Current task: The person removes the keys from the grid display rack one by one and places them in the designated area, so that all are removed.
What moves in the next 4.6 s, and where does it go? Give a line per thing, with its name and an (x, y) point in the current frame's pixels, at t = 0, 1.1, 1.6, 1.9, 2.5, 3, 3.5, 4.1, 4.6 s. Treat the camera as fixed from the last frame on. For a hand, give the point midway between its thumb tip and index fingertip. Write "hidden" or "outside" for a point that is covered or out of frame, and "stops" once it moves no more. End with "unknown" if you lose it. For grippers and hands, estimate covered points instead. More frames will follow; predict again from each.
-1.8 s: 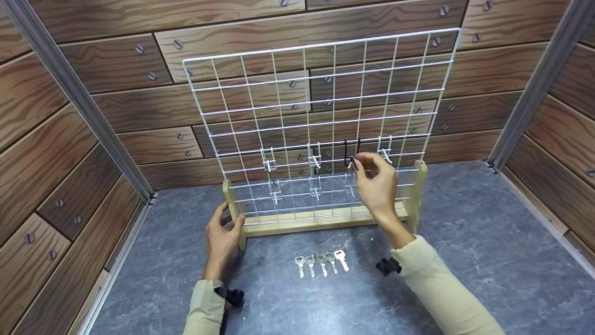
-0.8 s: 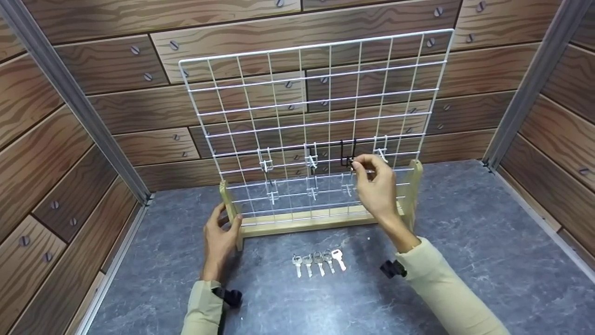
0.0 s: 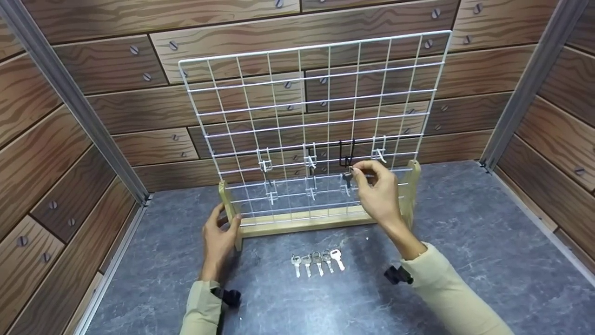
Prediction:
small metal key with ring: (348, 180) (349, 191) (348, 204) (347, 210) (346, 220) (345, 230) (347, 240) (347, 253) (348, 254)
right hand: (360, 174) (362, 186) (360, 198) (359, 203) (358, 214) (355, 223) (357, 233) (358, 247) (356, 247)

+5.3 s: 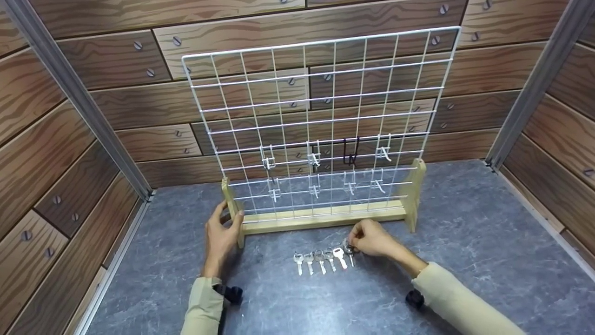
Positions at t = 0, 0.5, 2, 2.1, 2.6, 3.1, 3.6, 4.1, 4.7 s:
right hand: (359, 246) (358, 247) (360, 245) (360, 244) (359, 242) (354, 227) (347, 215) (340, 197) (334, 179)

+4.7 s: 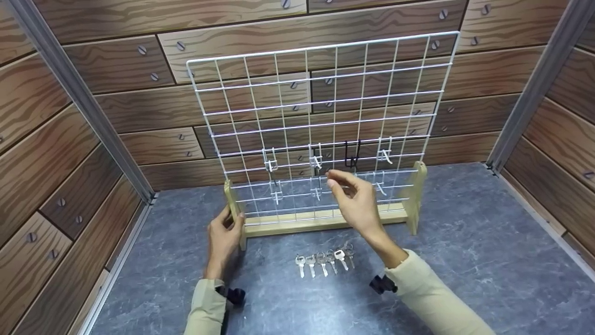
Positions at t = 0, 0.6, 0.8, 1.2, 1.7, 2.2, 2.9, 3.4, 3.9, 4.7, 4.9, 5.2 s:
round-headed silver key with ring: (316, 174) (316, 174) (317, 174) (318, 174) (319, 176) (320, 177) (321, 179) (321, 181) (321, 186) (339, 201) (343, 206) (347, 213)
right hand: (336, 182) (332, 173) (331, 171) (329, 169) (328, 169) (330, 171) (331, 173) (333, 175) (334, 180) (350, 195) (354, 199) (358, 204)

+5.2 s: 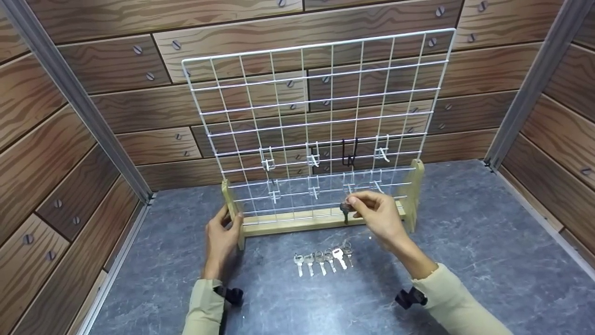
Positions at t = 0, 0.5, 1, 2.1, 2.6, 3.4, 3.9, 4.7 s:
round-headed silver key with ring: (345, 211) (351, 215) (350, 220) (357, 244) (357, 248) (358, 251) stops
right hand: (355, 203) (360, 208) (362, 213) (362, 235) (363, 241) stops

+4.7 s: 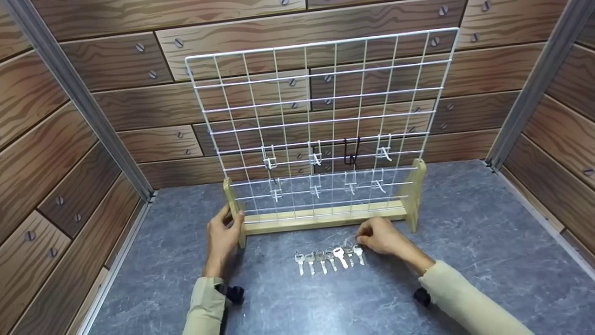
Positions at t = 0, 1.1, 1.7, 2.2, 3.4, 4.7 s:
right hand: (364, 242) (344, 228) (323, 215) (305, 199) (285, 173) (283, 167)

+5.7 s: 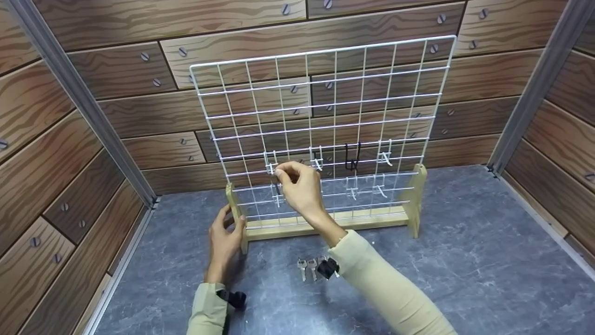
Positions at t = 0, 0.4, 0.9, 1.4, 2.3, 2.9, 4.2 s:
dark metal key with ring: (276, 183) (276, 185) (276, 188) (278, 192) (317, 208) (338, 219) (368, 251)
right hand: (285, 176) (284, 177) (286, 180) (290, 185) (328, 202) (350, 214) (376, 242)

